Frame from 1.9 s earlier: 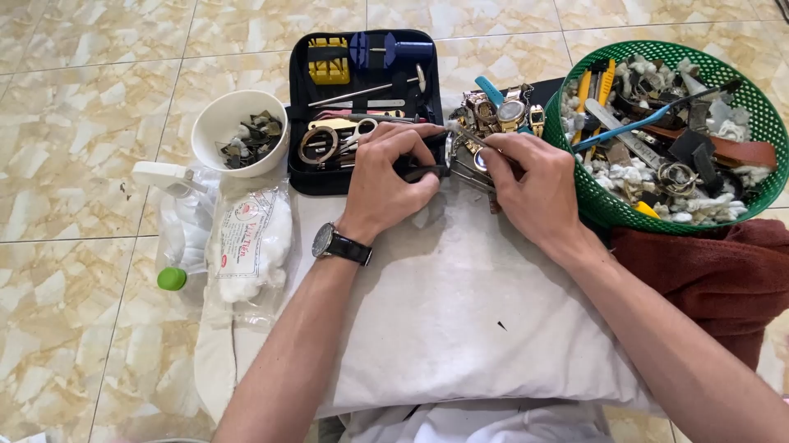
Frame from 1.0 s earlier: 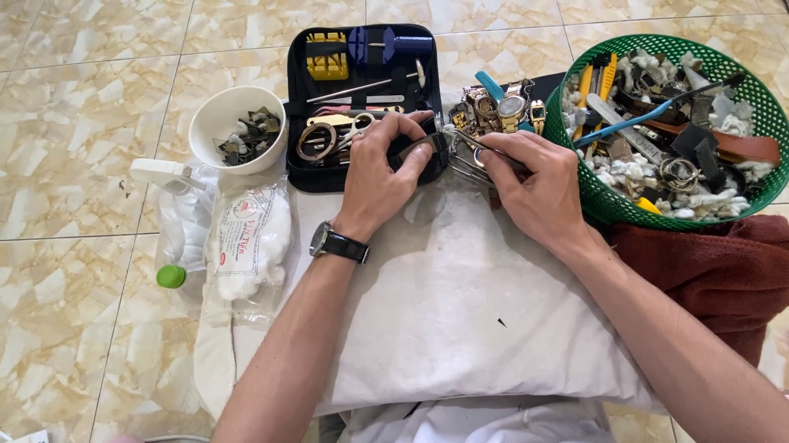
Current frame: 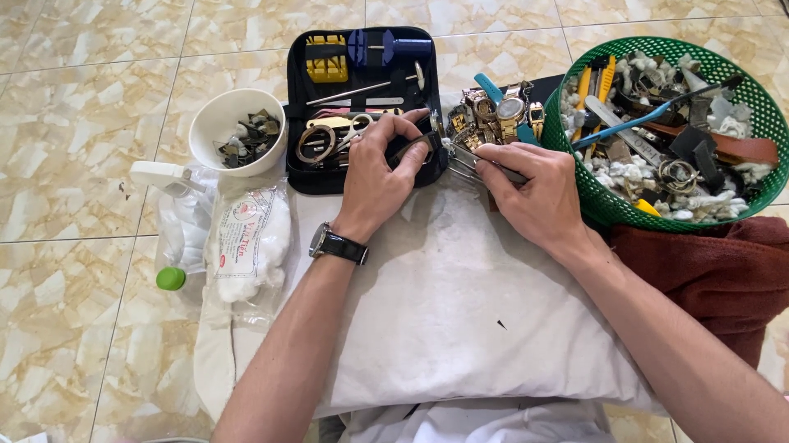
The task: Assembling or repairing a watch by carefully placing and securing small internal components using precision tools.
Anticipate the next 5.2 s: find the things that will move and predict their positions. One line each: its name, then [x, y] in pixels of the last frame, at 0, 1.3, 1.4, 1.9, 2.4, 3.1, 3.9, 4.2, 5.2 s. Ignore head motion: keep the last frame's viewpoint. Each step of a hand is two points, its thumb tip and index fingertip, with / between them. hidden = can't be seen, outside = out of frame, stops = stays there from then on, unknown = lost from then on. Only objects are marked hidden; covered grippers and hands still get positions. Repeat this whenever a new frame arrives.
left hand: [424, 149]/[419, 142] [448, 157]/[432, 146] [456, 165]/[437, 145] [455, 162]/[439, 156] [459, 163]/[442, 156] [439, 156]/[421, 166] [436, 147]/[438, 120] [429, 137]/[436, 121] [436, 162]/[441, 120]
right hand: [485, 157]/[471, 155] [481, 156]/[472, 142] [475, 163]/[464, 153] [480, 157]/[469, 149] [487, 147]/[478, 139] [487, 149]/[476, 139] [478, 156]/[468, 141] [479, 159]/[471, 142] [476, 158]/[465, 146]

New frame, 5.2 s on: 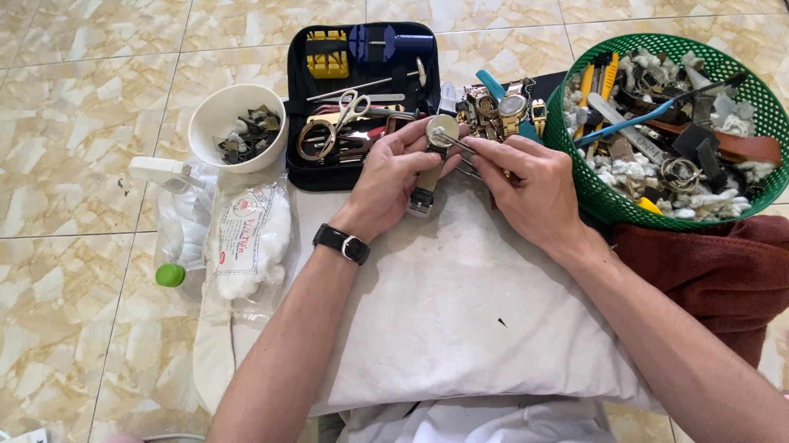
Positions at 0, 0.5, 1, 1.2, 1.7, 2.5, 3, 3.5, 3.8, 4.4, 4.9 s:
metal tweezers with cotton wad: [473, 149] [479, 144] [490, 159] [484, 147] [481, 144] [480, 151] [482, 157] [476, 158] [481, 152] [489, 159] [484, 145]
right hand: [476, 153]/[466, 141] [486, 147]/[478, 144] [479, 155]/[476, 151] [486, 148]/[484, 146] [489, 147]/[484, 147] [483, 150]/[480, 150] [473, 154]/[472, 155] [478, 157]/[476, 158] [480, 150]/[476, 151] [480, 156]/[481, 158] [482, 147]/[483, 152]

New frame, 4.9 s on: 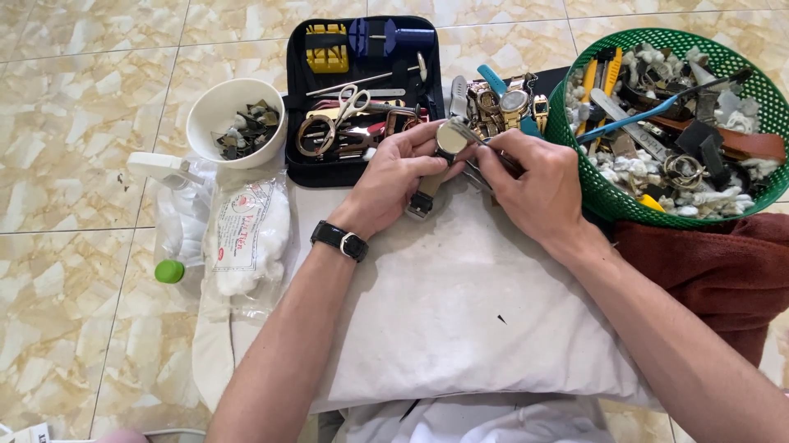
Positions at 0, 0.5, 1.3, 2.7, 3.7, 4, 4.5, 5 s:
left hand: [444, 166]/[453, 116] [437, 158]/[444, 109] [442, 168]/[450, 118] [431, 130]/[442, 113] [431, 140]/[440, 112] [445, 165]/[451, 115] stops

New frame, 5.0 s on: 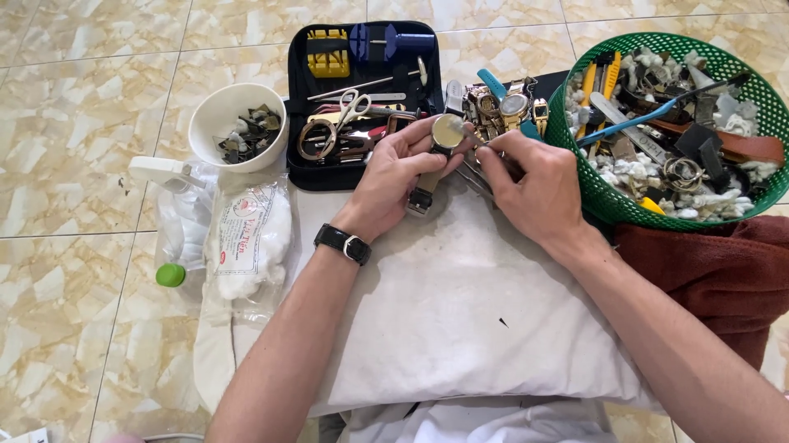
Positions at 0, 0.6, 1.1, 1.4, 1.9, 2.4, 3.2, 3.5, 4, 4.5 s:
metal tweezers with cotton wad: [486, 145] [485, 146] [484, 163] [476, 154] [484, 145] [492, 163] [488, 143] [491, 143] [482, 167] [488, 147]
right hand: [485, 147]/[484, 153] [486, 150]/[485, 154] [474, 158]/[473, 160] [478, 157]/[478, 159] [483, 149]/[484, 153] [479, 155]/[478, 164] [485, 152]/[486, 159] [489, 142]/[493, 155] [470, 160]/[471, 168] [482, 150]/[483, 157]

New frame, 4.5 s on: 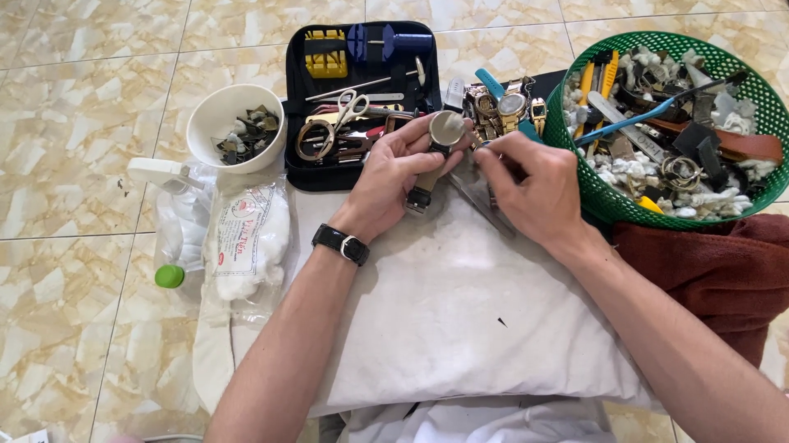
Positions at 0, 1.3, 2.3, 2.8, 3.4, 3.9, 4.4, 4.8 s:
metal tweezers with cotton wad: [487, 146] [470, 163] [486, 157] [487, 140] [486, 141] [482, 148] stops
left hand: [441, 161]/[447, 109] [443, 159]/[447, 107] [448, 168]/[453, 115] [433, 140]/[453, 108] [429, 129]/[449, 103] [439, 133]/[448, 114] stops
right hand: [482, 150]/[482, 157] [468, 165]/[469, 167] [476, 154]/[476, 157] [485, 144]/[486, 151] [485, 144]/[486, 148] [481, 149]/[480, 149] [481, 145]/[475, 145] [479, 148]/[477, 142]

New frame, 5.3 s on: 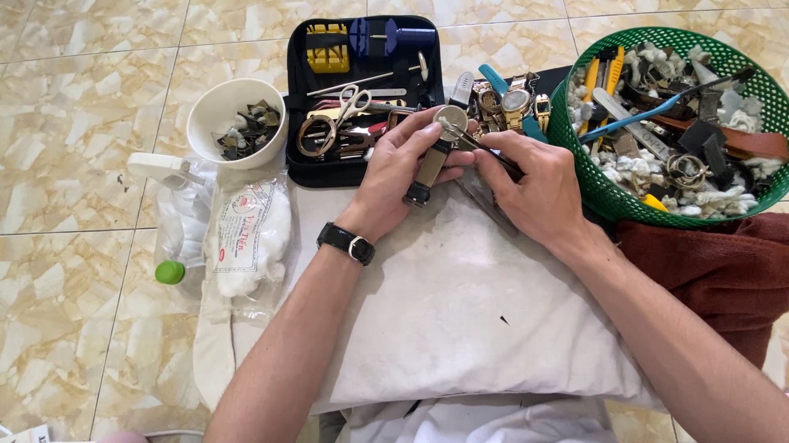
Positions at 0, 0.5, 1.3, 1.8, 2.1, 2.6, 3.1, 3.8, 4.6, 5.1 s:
wristwatch with dark leather strap: [450, 122] [450, 123] [449, 128] [452, 134] [447, 137] [450, 137] [450, 137] [441, 134] [436, 154] [432, 160]
metal tweezers with cotton wad: [480, 145] [481, 149] [483, 155] [484, 141] [479, 144] [486, 145] [478, 153] [495, 141] [484, 144] [477, 153]
left hand: [434, 125]/[446, 104] [434, 119]/[446, 106] [437, 124]/[446, 111] [445, 159]/[452, 114] [451, 156]/[449, 132] [447, 152]/[448, 135] [448, 155]/[445, 137] [440, 146]/[442, 112] [437, 141]/[445, 112] [437, 149]/[448, 114]

